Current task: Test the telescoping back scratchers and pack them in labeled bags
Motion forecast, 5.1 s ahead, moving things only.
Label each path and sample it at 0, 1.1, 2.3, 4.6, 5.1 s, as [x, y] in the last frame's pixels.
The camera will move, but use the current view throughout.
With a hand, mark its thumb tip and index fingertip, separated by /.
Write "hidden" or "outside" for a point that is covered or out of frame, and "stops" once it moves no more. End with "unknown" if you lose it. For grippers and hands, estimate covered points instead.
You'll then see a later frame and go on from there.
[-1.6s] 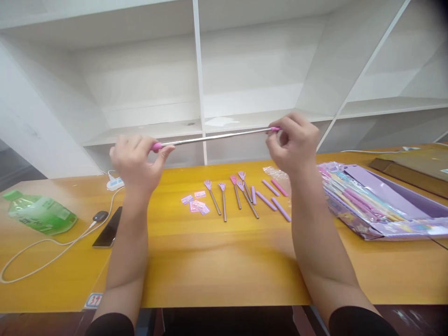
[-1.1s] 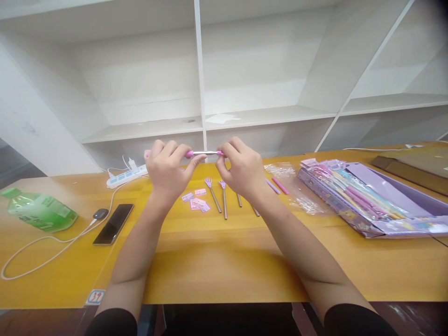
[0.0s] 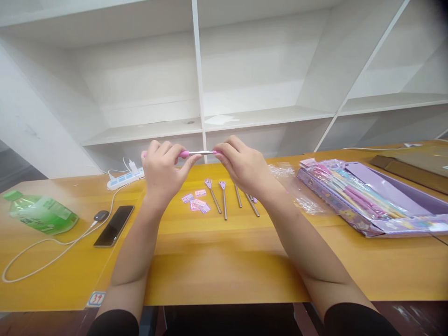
pink telescoping back scratcher: [190, 153] [189, 150] [216, 128] [237, 129] [191, 156]
left hand: [202, 155]/[185, 159] [195, 151]/[176, 159] [111, 148]/[98, 156] [117, 148]/[103, 154] [204, 158]/[189, 159]
right hand: [217, 154]/[214, 154] [229, 146]/[222, 151] [335, 113]/[332, 104] [375, 111]/[387, 106] [231, 155]/[223, 158]

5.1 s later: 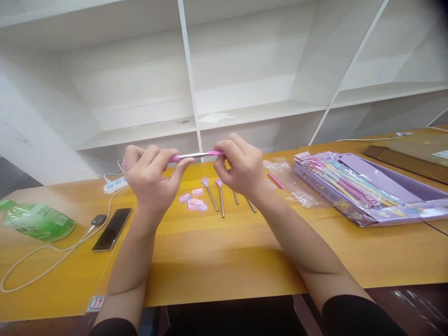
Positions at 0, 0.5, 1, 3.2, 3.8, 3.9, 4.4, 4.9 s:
pink telescoping back scratcher: [182, 157] [181, 156] [180, 156] [212, 128] [218, 126] [221, 125] [221, 126] [221, 129]
left hand: [195, 158]/[181, 160] [192, 156]/[179, 160] [192, 158]/[179, 159] [95, 154]/[81, 159] [100, 151]/[88, 157] [104, 150]/[93, 155] [104, 148]/[93, 156] [118, 150]/[107, 155]

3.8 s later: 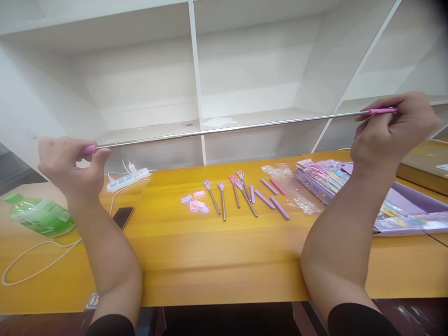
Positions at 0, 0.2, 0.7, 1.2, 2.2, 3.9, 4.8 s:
pink telescoping back scratcher: [224, 130] [227, 129] [227, 130] [227, 133] [190, 158] [177, 161] [217, 167]
left hand: [111, 150]/[98, 155] [114, 148]/[102, 153] [114, 147]/[103, 153] [128, 149]/[116, 153] [202, 160]/[191, 158] [183, 162]/[175, 170] [231, 186]/[222, 184]
right hand: [374, 121]/[362, 113] [375, 123]/[362, 114] [377, 125]/[366, 115] [364, 122]/[349, 115] [226, 156]/[216, 160] unknown

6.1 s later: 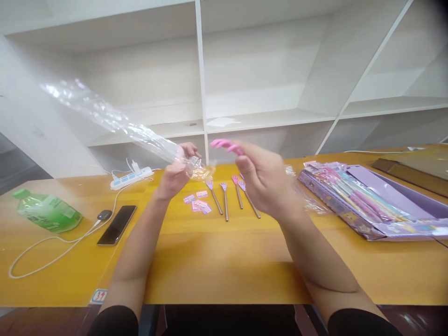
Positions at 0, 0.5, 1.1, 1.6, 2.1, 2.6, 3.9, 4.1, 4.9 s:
pink telescoping back scratcher: [242, 154] [234, 165] [237, 165] [238, 164] [236, 166] [227, 164] [177, 149] [177, 150] [187, 149]
clear plastic bag: [126, 126] [104, 115] [129, 126] [132, 127] [130, 124] [138, 128] [157, 140] [164, 142] [183, 142]
left hand: [188, 168]/[190, 157] [191, 157]/[189, 142] [192, 151]/[192, 149] [190, 149]/[188, 149] [201, 153]/[200, 154] [208, 156]/[202, 152] [197, 149]/[195, 149] [202, 152]/[203, 153] [212, 162]/[210, 171]
right hand: [235, 153]/[223, 159] [223, 161]/[232, 179] [225, 161]/[218, 166] [227, 160]/[222, 167] [223, 163]/[218, 163] [216, 165]/[221, 152] [226, 161]/[219, 166] [225, 165]/[216, 168] [219, 177]/[217, 177]

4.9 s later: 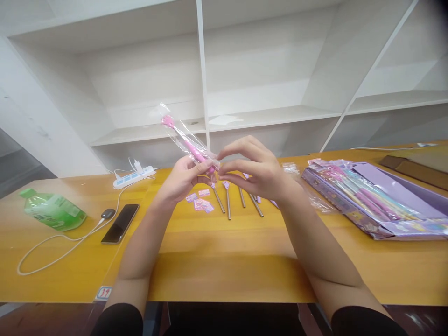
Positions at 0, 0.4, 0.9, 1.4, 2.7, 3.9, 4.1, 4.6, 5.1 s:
pink telescoping back scratcher: [190, 147] [193, 142] [192, 139] [184, 145] [195, 134] [195, 128] [195, 127] [206, 163] [198, 191]
clear plastic bag: [186, 140] [185, 131] [179, 119] [162, 119] [184, 115] [179, 94] [179, 93] [203, 150] [198, 185]
left hand: [215, 160]/[213, 170] [219, 163]/[220, 170] [224, 180]/[223, 170] [225, 178]/[227, 169] [219, 177]/[218, 178] [215, 172]/[216, 183] [213, 174]/[213, 185] [213, 189]/[210, 192] [197, 157]/[195, 141]
right hand: [221, 175]/[220, 176] [216, 176]/[218, 177] [215, 170]/[219, 171] [213, 170]/[222, 160] [220, 160]/[234, 175] [222, 160]/[225, 177] [221, 163]/[223, 178] [212, 187]/[214, 184] [209, 217]/[209, 211]

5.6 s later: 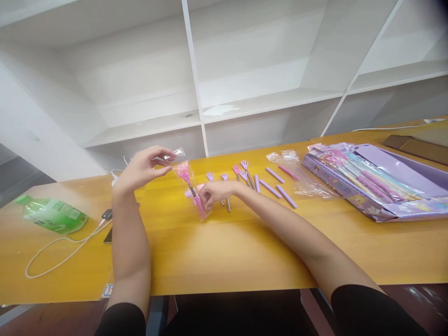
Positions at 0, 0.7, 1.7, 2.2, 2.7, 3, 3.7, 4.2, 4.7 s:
pink telescoping back scratcher: [193, 191] [195, 194] [203, 197] [203, 200] [201, 199] [201, 198] [203, 197] [205, 199] [208, 200]
clear plastic bag: [190, 184] [193, 187] [200, 189] [201, 189] [200, 186] [200, 187] [202, 186] stops
small pink label card: hidden hidden hidden hidden [204, 196] [204, 195] [210, 147] [206, 150] [200, 157]
left hand: [175, 168]/[175, 158] [179, 160]/[179, 161] [198, 175]/[203, 161] [200, 162]/[199, 166] [191, 157]/[190, 155] [191, 156]/[196, 158] [189, 151]/[199, 158] [186, 151]/[200, 159] [185, 153]/[202, 161]
right hand: [206, 215]/[208, 207] [205, 216]/[203, 205] [202, 167]/[203, 170] [207, 152]/[206, 155] [202, 200]/[206, 193] [203, 199]/[203, 192] [213, 149]/[213, 150] [211, 150]/[210, 153] [215, 155]/[205, 160]

